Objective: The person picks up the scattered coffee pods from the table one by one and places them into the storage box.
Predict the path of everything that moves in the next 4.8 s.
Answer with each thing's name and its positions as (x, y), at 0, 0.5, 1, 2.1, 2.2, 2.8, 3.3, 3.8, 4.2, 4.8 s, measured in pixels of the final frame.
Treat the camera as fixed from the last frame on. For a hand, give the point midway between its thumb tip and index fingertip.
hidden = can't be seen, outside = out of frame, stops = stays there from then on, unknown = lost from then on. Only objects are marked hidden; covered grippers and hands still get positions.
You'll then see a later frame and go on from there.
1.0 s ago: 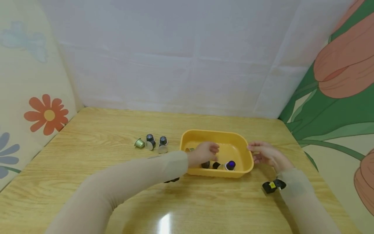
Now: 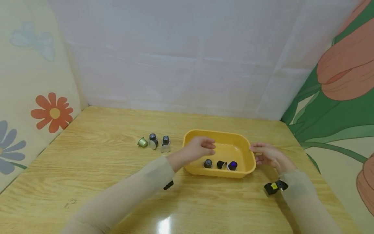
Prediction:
left hand: (209, 147) (205, 147) (198, 150) (178, 151) (176, 151) (163, 149) (153, 147) (145, 144) (141, 142) (137, 140)

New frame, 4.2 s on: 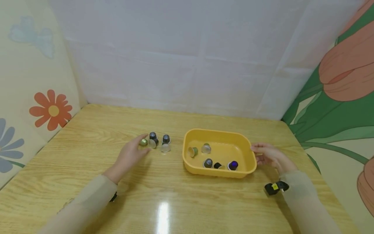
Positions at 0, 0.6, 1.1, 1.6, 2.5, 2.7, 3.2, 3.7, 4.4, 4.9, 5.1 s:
metallic green coffee pod: (143, 142) (143, 142) (142, 141) (143, 140) (142, 139) (143, 140) (147, 140) (156, 140) (171, 146) (177, 147) (181, 148)
left hand: (141, 141) (137, 139) (139, 141) (141, 143) (138, 140) (140, 141) (145, 142) (153, 141) (167, 145) (175, 147) (179, 149)

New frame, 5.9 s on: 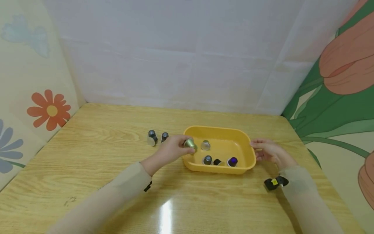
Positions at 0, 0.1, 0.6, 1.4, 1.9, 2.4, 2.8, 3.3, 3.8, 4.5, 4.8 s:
metallic green coffee pod: (189, 143) (190, 143) (194, 143) (205, 147) (209, 143) (214, 143) (217, 145) (218, 148) (220, 150) (219, 155) (219, 155)
left hand: (189, 148) (189, 147) (193, 148) (203, 151) (206, 146) (211, 146) (215, 147) (215, 149) (216, 152) (216, 149) (215, 148)

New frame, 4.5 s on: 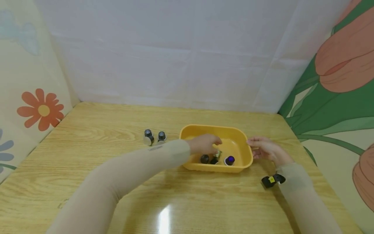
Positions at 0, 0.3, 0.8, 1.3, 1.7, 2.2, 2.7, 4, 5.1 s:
left hand: (214, 148) (212, 147) (205, 145) (198, 143) (190, 145) (184, 143) (176, 143) (157, 144) (143, 140)

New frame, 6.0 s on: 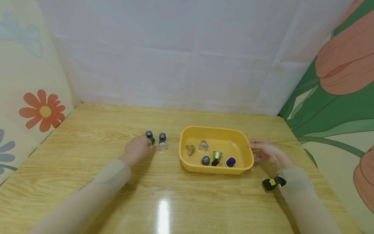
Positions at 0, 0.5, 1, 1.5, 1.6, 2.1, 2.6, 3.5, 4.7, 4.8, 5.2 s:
dark grey coffee pod: (150, 141) (150, 140) (147, 140) (153, 140) (156, 139) (170, 138) (180, 140) (191, 141) (206, 139) (208, 139) (213, 139)
left hand: (144, 145) (143, 143) (142, 140) (147, 139) (150, 138) (165, 137) (174, 139) (185, 141) (199, 138) (200, 138) (205, 138)

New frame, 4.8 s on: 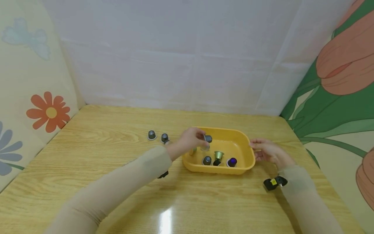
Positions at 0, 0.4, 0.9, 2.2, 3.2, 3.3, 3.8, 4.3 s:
dark grey coffee pod: (208, 138) (214, 138) (217, 137) (225, 136) (219, 143) stops
left hand: (201, 138) (206, 138) (209, 137) (217, 139) (213, 138) (212, 138) (200, 137) (192, 137)

